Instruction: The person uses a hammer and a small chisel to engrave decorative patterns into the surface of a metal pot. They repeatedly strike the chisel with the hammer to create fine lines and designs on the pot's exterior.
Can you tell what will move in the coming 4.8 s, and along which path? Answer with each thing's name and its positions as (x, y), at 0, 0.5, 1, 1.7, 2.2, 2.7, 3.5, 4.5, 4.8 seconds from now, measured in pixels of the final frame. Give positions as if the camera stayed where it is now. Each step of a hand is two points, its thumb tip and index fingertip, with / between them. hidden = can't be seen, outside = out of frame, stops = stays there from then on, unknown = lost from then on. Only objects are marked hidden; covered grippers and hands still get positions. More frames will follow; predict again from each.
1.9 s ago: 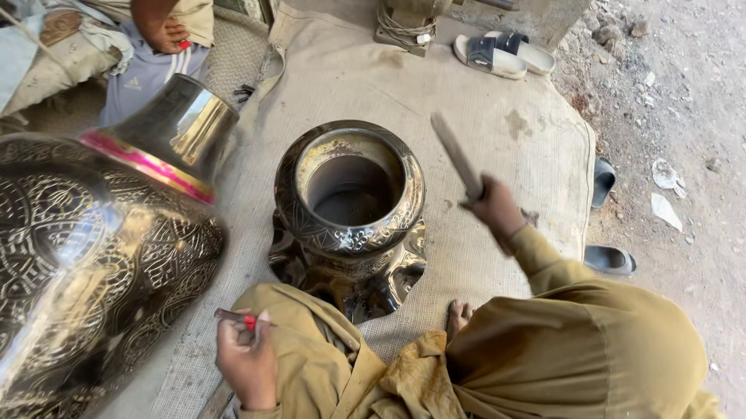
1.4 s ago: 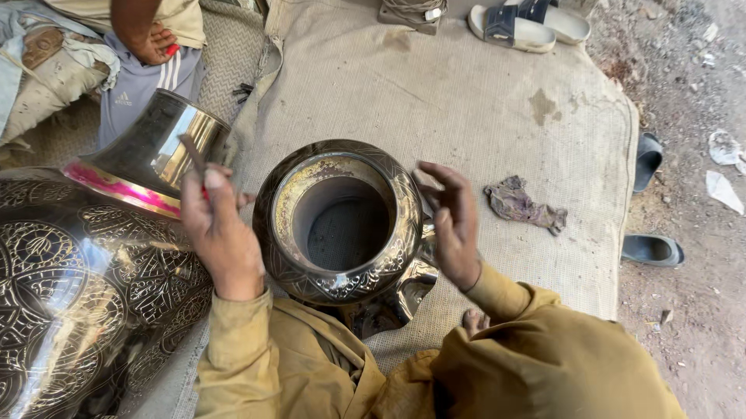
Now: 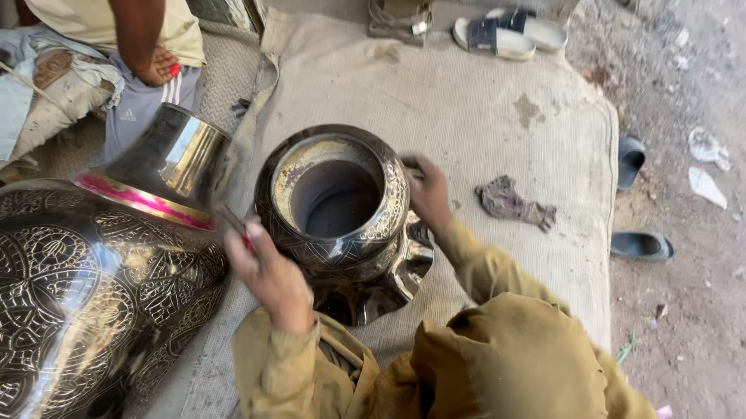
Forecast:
wooden mallet stick: hidden (458, 225) (545, 135) (446, 162) (457, 159) (454, 187) (465, 197) (391, 238) (385, 247)
small chisel with red grip: (242, 234) (272, 281) (330, 225) (345, 205) (356, 205) (365, 218) (379, 228) (311, 260) (314, 267)
left hand: (251, 228)/(254, 219) (286, 282)/(277, 270) (352, 234)/(331, 212) (362, 222)/(349, 192) (369, 227)/(360, 190) (376, 235)/(376, 189) (373, 248)/(394, 210) (332, 243)/(311, 234) (328, 245)/(300, 241)
right hand: (389, 157)/(390, 150) (449, 228)/(469, 221) (535, 203)/(533, 179) (500, 182)/(493, 158) (492, 196)/(500, 176) (482, 215)/(492, 194) (483, 222)/(497, 204) (394, 223)/(420, 201) (390, 230)/(416, 208)

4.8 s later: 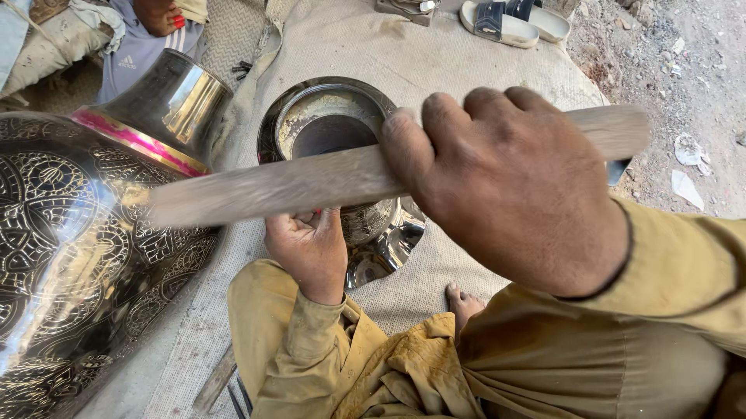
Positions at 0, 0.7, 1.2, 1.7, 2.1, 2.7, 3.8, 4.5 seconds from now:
wooden mallet stick: (399, 169) (444, 93) (435, 115) (434, 84) (461, 106) (429, 135) (434, 197) (475, 111)
small chisel with red grip: (317, 213) (352, 146) (359, 153) (332, 158) (333, 165) (330, 181) hidden (383, 154)
left hand: (333, 192)/(305, 186) (369, 168)/(362, 128) (372, 174)/(369, 140) (358, 169)/(336, 146) (359, 173)/(336, 159) (352, 178)/(330, 175) (344, 200)/(325, 196) (394, 176)/(392, 137)
right hand: (405, 153)/(432, 130) (488, 125)/(484, 100) (482, 143)/(477, 124) (467, 126)/(473, 96) (502, 98)/(490, 96) (452, 109)/(459, 101) (428, 163)/(424, 125) (491, 158)/(500, 140)

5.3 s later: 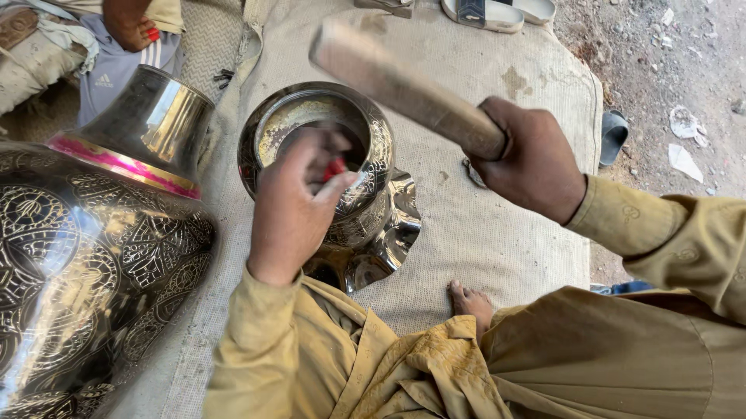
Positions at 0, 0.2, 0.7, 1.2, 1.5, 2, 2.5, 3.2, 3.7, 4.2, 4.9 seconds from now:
wooden mallet stick: (443, 112) (423, 96) (407, 66) (404, 94) (447, 106) (444, 126) (450, 139) (427, 107) (422, 104) (481, 118) (436, 144)
small chisel with red grip: (335, 165) (324, 162) (325, 162) (320, 175) (324, 187) (341, 179) (365, 175) (304, 155) (318, 165) (313, 187) (325, 193)
left hand: (355, 177)/(340, 150) (349, 177)/(329, 151) (356, 172)/(329, 155) (351, 174)/(323, 165) (353, 187)/(325, 175) (357, 191)/(343, 170) (363, 192)/(372, 154) (331, 169)/(307, 142) (342, 174)/(320, 156) (338, 182)/(311, 180) (349, 187)/(326, 179)
right hand: (466, 155)/(476, 136) (458, 131)/(472, 106) (490, 70)/(476, 62) (483, 85)/(473, 68) (499, 106)/(485, 86) (504, 143)/(489, 113) (468, 167)/(484, 152) (460, 146)/(471, 128) (490, 109)/(474, 84) (473, 96)/(475, 68) (478, 131)/(466, 115)

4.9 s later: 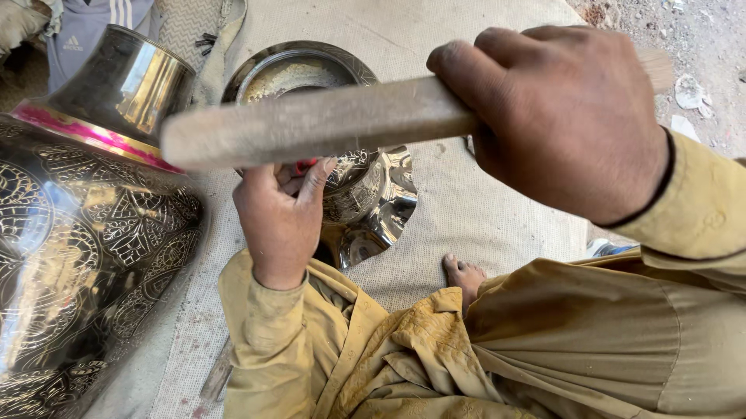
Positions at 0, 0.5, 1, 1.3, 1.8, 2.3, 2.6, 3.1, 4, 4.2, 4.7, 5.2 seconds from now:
wooden mallet stick: (422, 108) (423, 88) (436, 76) (448, 57) (444, 88) (430, 81) (422, 102) (400, 89) (253, 234) (257, 233) (390, 116) (435, 109)
small chisel with red grip: (307, 164) (320, 148) (322, 142) (337, 126) (279, 135) (301, 153) (301, 159) (298, 156) hidden hidden (282, 163) (320, 157)
left hand: (332, 157)/(308, 149) (341, 157)/(319, 137) (344, 154)/(328, 125) (355, 150)/(348, 108) (309, 152)/(288, 116) (318, 173)/(312, 128) (325, 171)/(314, 133) (316, 167)/(300, 140) (301, 182)/(264, 185) (301, 179)/(261, 179) (307, 159)/(288, 159) (336, 173)/(335, 129)
right hand: (468, 94)/(455, 76) (479, 79)/(463, 71) (505, 92)/(480, 58) (464, 97)/(481, 86) (449, 152)/(464, 132) (435, 139)/(459, 110) (465, 123)/(456, 95) (446, 101)/(420, 66) (265, 209)/(147, 199) (229, 243)/(121, 223) (411, 114)/(317, 64) (470, 132)/(457, 98)

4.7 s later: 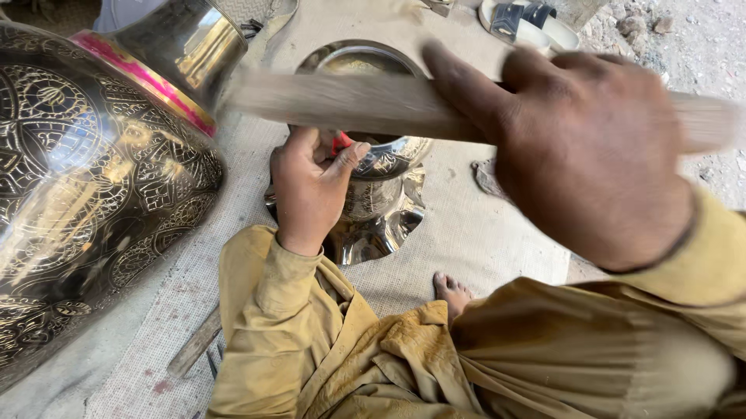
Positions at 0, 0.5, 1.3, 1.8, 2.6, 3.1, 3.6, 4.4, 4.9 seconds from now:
wooden mallet stick: (484, 112) (484, 126) (481, 123) (512, 72) (394, 143) (514, 96) (503, 85) (494, 126) (505, 77)
small chisel with red grip: (340, 142) (381, 143) (390, 135) (356, 118) (345, 130) (338, 137) (378, 116) (410, 129) (380, 111)
left hand: (364, 143)/(346, 139) (390, 161)/(401, 122) (387, 159)/(406, 119) (376, 138)/(362, 115) (350, 158)/(321, 157) (367, 136)/(340, 130) (392, 145)/(384, 117) (403, 156)/(425, 118) (392, 138)/(390, 104)
right hand: (498, 115)/(439, 55) (510, 153)/(508, 121) (500, 159)/(511, 139) (540, 73)/(516, 45) (401, 123)/(367, 54) (462, 73)/(449, 2) (542, 115)/(526, 68) (495, 171)/(511, 154) (510, 123)/(525, 95)

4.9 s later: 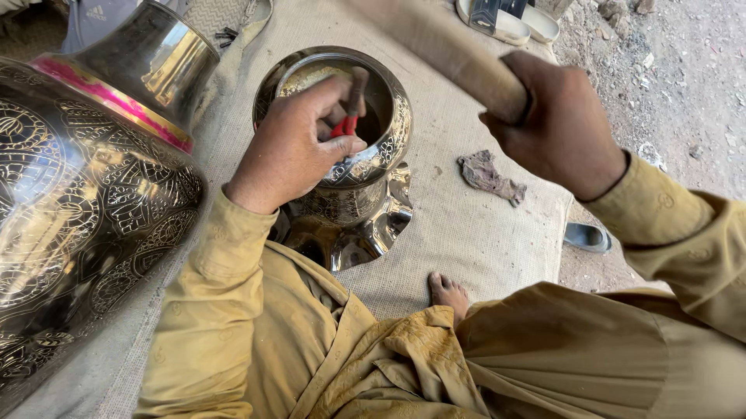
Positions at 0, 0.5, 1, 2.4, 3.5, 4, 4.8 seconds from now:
wooden mallet stick: (476, 72) (392, 86) (398, 113) (514, 191) (455, 202) (494, 149) (386, 70)
small chisel with red grip: (351, 116) (307, 147) (312, 157) (249, 123) (364, 156) (348, 131) (295, 155)
left hand: (366, 142)/(360, 108) (337, 141)/(309, 139) (336, 144)/(304, 135) (284, 136)/(269, 104) (355, 171)/(395, 143) (358, 154)/(364, 106) (325, 153)/(302, 146)
right hand: (485, 118)/(497, 89) (436, 80)/(423, 44) (377, 98)/(394, 53) (483, 211)/(497, 204) (465, 244)/(481, 185) (498, 203)/(496, 123) (424, 91)/(346, 19)

